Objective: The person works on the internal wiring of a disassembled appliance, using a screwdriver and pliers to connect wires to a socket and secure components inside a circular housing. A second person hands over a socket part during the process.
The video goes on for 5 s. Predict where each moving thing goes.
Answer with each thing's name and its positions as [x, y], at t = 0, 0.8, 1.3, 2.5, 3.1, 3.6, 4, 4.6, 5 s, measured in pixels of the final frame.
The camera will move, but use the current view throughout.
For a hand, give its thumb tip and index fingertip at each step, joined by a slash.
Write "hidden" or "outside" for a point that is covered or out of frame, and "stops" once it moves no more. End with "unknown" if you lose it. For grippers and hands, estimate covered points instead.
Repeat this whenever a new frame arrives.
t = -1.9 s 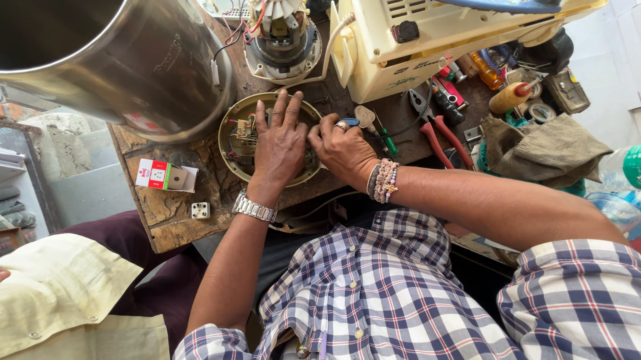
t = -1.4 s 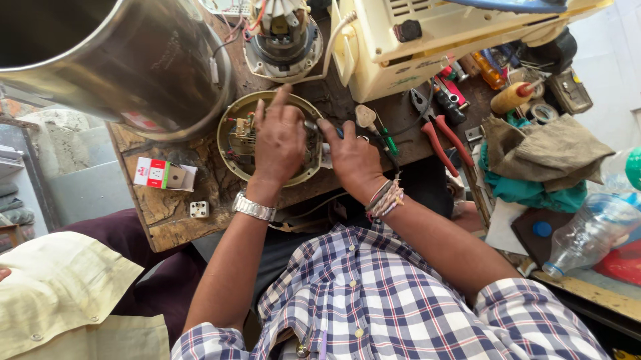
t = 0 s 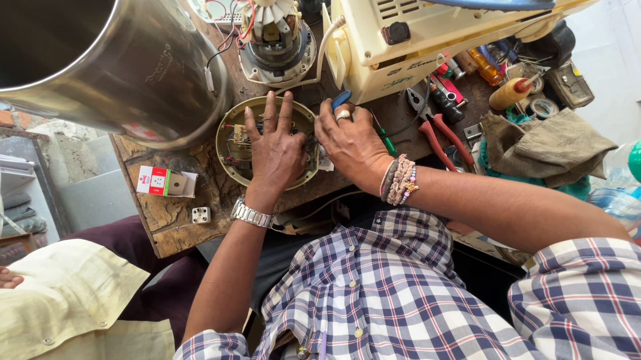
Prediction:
blue-handled cutting pliers: [338, 103] [332, 106] [331, 109] [344, 138] [417, 100] [409, 109] stops
left hand: [300, 147]/[299, 148] [300, 137]/[298, 141] [301, 137]/[298, 140] [288, 132]/[295, 120] [301, 159]/[303, 140] [304, 147]/[303, 142] [301, 141]/[300, 142] [298, 134]/[296, 100] [293, 135]/[297, 108]
right hand: [333, 140]/[322, 114] [325, 141]/[317, 115] [325, 138]/[323, 119] [336, 142]/[335, 119] [392, 138]/[397, 97] [339, 149]/[338, 139] [342, 138]/[337, 128] [333, 130]/[332, 131] [328, 125]/[325, 124]

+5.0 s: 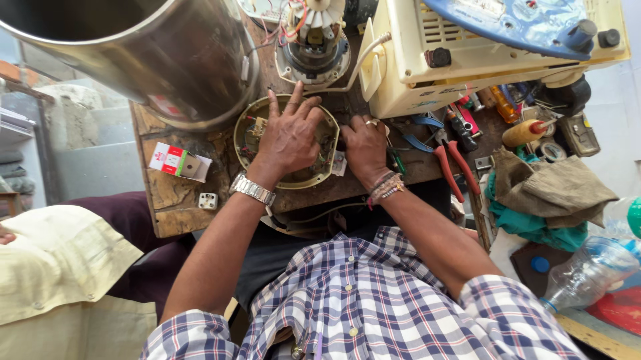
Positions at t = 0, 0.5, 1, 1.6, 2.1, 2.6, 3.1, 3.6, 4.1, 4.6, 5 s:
left hand: [310, 140]/[319, 114] [312, 151]/[318, 146] [317, 145]/[320, 146] [316, 149]/[317, 148] [315, 149]/[323, 144] [316, 148]/[323, 148] [317, 146]/[321, 149] [316, 147]/[321, 148] [321, 146]/[313, 148] stops
right hand: [344, 135]/[342, 133] [344, 157]/[344, 143] [320, 166]/[330, 159] [323, 162]/[333, 156] [327, 153]/[333, 150] [326, 158]/[330, 151] [326, 160]/[330, 148] stops

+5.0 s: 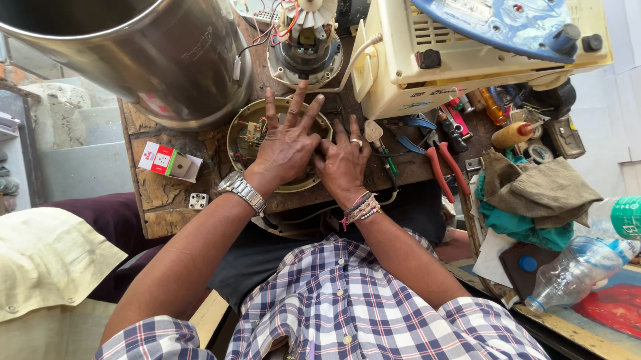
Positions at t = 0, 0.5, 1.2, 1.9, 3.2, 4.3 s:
left hand: [311, 145]/[304, 149] [310, 147]/[304, 143] [305, 153]/[314, 143] [313, 138]/[302, 140] [308, 139]/[305, 133] [313, 142]/[302, 147]
right hand: [317, 159]/[322, 147] [317, 158]/[322, 150] [315, 157]/[323, 148] [317, 149]/[321, 144] [315, 154]/[321, 146] [312, 173]/[313, 151]

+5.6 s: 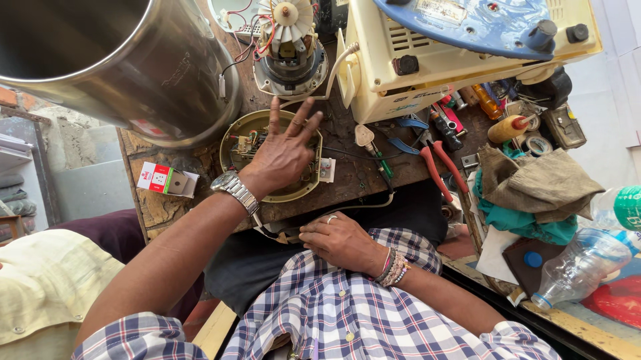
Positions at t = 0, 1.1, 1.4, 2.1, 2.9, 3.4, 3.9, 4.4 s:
left hand: [306, 157]/[291, 163] [306, 160]/[290, 167] [311, 155]/[299, 153] [296, 158]/[294, 163] [312, 152]/[303, 141] [306, 145]/[298, 148] [321, 181]/[312, 162] [306, 169]/[302, 164]
right hand: [308, 248]/[302, 237] [309, 253]/[304, 242] [309, 251]/[305, 239] [311, 250]/[307, 239] [321, 226]/[319, 216] [335, 182]/[340, 160] [325, 184]/[333, 169] [330, 168]/[338, 149]

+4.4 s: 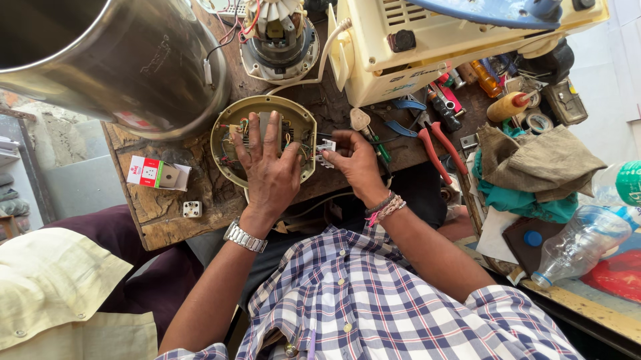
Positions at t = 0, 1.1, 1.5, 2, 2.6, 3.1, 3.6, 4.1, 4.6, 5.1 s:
white socket with metal terminals: [325, 152] [327, 157] [325, 148] [317, 145] [315, 146] [313, 151] [309, 156] [306, 154] stops
left hand: [300, 156]/[296, 150] [305, 151]/[298, 147] [306, 151]/[303, 144] [304, 148]/[303, 144] [296, 143]/[299, 132] [304, 182]/[302, 170] [294, 187]/[294, 176] [301, 182]/[296, 171] [304, 176]/[296, 177] [302, 178]/[294, 180]
right hand: [325, 153]/[333, 134] [330, 165]/[332, 145] [330, 149]/[331, 137] [321, 147]/[320, 136] [321, 149]/[320, 136] [319, 167]/[320, 135] [311, 172]/[316, 138] [306, 170]/[314, 135] [307, 171]/[314, 138] [304, 172]/[310, 139]

